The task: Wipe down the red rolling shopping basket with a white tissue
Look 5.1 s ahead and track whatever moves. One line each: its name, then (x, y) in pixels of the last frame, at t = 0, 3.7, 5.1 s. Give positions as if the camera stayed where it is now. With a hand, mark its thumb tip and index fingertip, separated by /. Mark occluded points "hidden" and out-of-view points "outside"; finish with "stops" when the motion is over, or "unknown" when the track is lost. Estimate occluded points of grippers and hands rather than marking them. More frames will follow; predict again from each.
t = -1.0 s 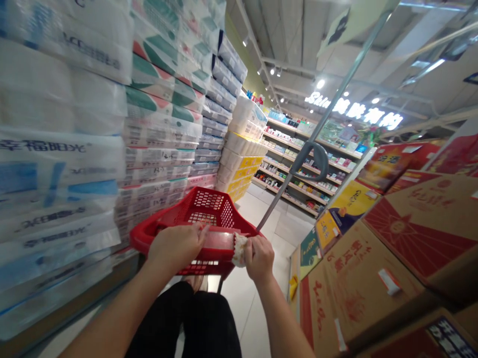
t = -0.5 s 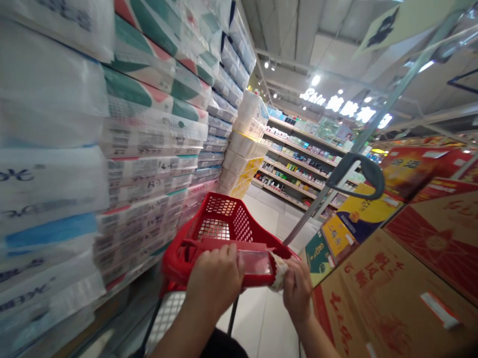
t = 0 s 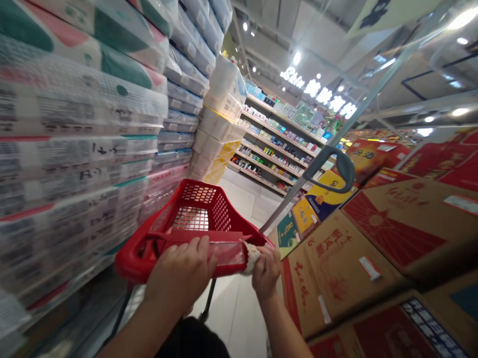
red rolling shopping basket: (198, 227) (223, 278) (236, 277)
crumpled white tissue: (252, 259) (269, 283) (264, 286)
left hand: (212, 254)/(206, 243) (235, 270)/(213, 271) (262, 279)/(246, 278)
right hand: (264, 258)/(257, 251) (279, 270)/(272, 269) (264, 279)/(262, 273)

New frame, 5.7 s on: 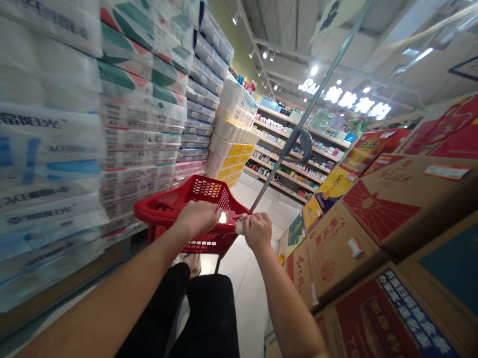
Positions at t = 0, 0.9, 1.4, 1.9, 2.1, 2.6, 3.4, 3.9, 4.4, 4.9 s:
red rolling shopping basket: (205, 207) (203, 207) (209, 211) (222, 214) stops
crumpled white tissue: (241, 225) (244, 227) (232, 240) (234, 241) (234, 240) (232, 243) (232, 244) (235, 246) stops
left hand: (221, 210)/(215, 215) (215, 211)/(209, 216) (226, 212)/(215, 219) (234, 219)/(224, 224) (234, 219)/(225, 225) (234, 220)/(225, 227) stops
right hand: (247, 218)/(244, 221) (250, 220)/(246, 227) (242, 234)/(236, 235) (239, 231)/(239, 241) (242, 239)/(239, 239) (241, 239)/(237, 240) (236, 234)/(238, 243) (242, 238)/(243, 247) stops

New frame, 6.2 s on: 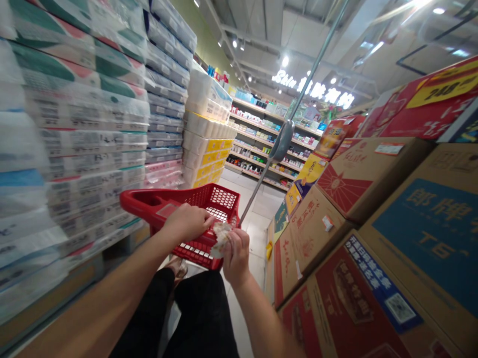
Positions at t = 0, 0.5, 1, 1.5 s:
crumpled white tissue: (220, 239) (207, 239) (204, 240) (217, 235)
right hand: (231, 240)/(226, 236) (214, 234)/(215, 234) (212, 232)/(212, 232) (226, 229)/(220, 231)

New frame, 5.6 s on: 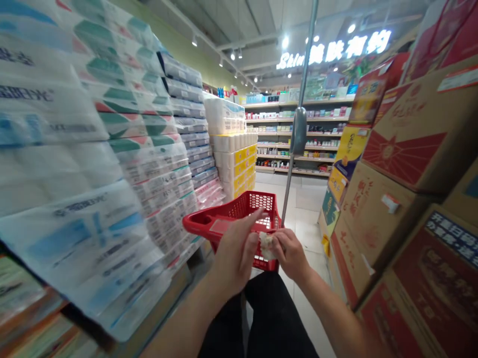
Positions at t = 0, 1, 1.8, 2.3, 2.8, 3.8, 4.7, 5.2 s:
red rolling shopping basket: (243, 219) (245, 222) (243, 217) (246, 217) (262, 217) (263, 216) (257, 215) (259, 214)
crumpled white tissue: (267, 246) (270, 243) (272, 238) (270, 240) (260, 240) (268, 241) (256, 235) (243, 229)
left hand: (260, 243)/(263, 227) (262, 236)/(264, 231) (271, 237)/(270, 222) (268, 239)/(264, 245) (254, 232)/(260, 227) (261, 234)/(270, 226) (249, 224)/(259, 226) (234, 216)/(239, 214)
right hand: (275, 238)/(271, 240) (278, 231)/(273, 237) (277, 238)/(272, 232) (273, 232)/(272, 242) (267, 242)/(261, 235) (275, 241)/(267, 231) (258, 238)/(252, 228) (244, 233)/(238, 222)

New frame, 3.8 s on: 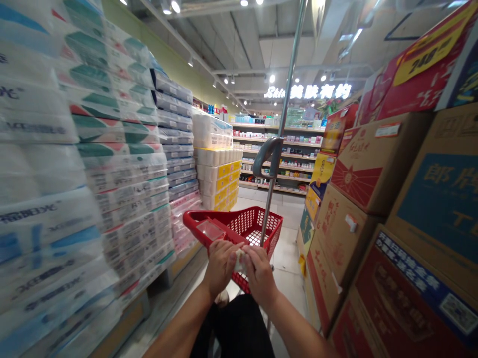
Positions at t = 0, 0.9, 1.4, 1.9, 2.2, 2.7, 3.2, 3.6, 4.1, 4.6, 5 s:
red rolling shopping basket: (239, 234) (233, 234) (236, 233) (236, 239) (236, 243) (234, 246) (232, 243) (231, 245) (230, 246) (235, 254) (239, 250)
crumpled white tissue: (241, 261) (231, 255) (218, 249) (191, 253) (185, 258) (195, 263) (206, 253) (206, 254) (219, 251) (213, 259) (214, 258)
left hand: (235, 253)/(245, 244) (224, 243)/(234, 245) (210, 234)/(215, 232) unknown
right hand: (248, 261)/(241, 250) (232, 258)/(227, 247) (219, 253)/(213, 240) (193, 263)/(188, 245) (193, 270)/(184, 253) (211, 275)/(197, 267) (210, 271)/(200, 264) (216, 264)/(204, 259) (226, 255)/(218, 250) (220, 262)/(214, 253) (224, 263)/(218, 251)

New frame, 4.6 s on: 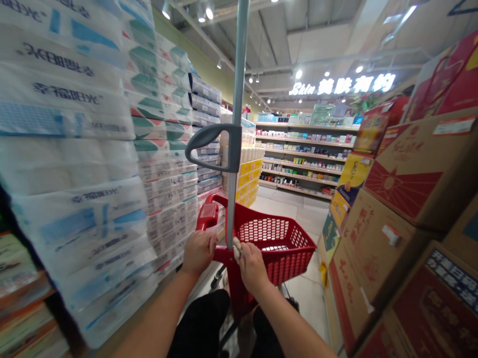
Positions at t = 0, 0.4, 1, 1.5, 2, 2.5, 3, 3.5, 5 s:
crumpled white tissue: (237, 250) (239, 249) (224, 272) (225, 252) (222, 254) (219, 249) (229, 234) (237, 250) (237, 260)
left hand: (216, 237)/(216, 242) (221, 235)/(222, 235) (228, 284)/(233, 251) (220, 251)/(223, 246) (220, 253)/(224, 248) (217, 254)/(221, 242) (225, 248)/(226, 252) (224, 248)/(226, 250) (224, 248)/(227, 249)
right hand: (243, 254)/(238, 244) (247, 255)/(242, 242) (221, 263)/(223, 260) (229, 238)/(224, 228) (230, 252)/(221, 248) (224, 261)/(216, 246) (235, 239)/(226, 227) (241, 242)/(234, 229) (236, 269)/(229, 262)

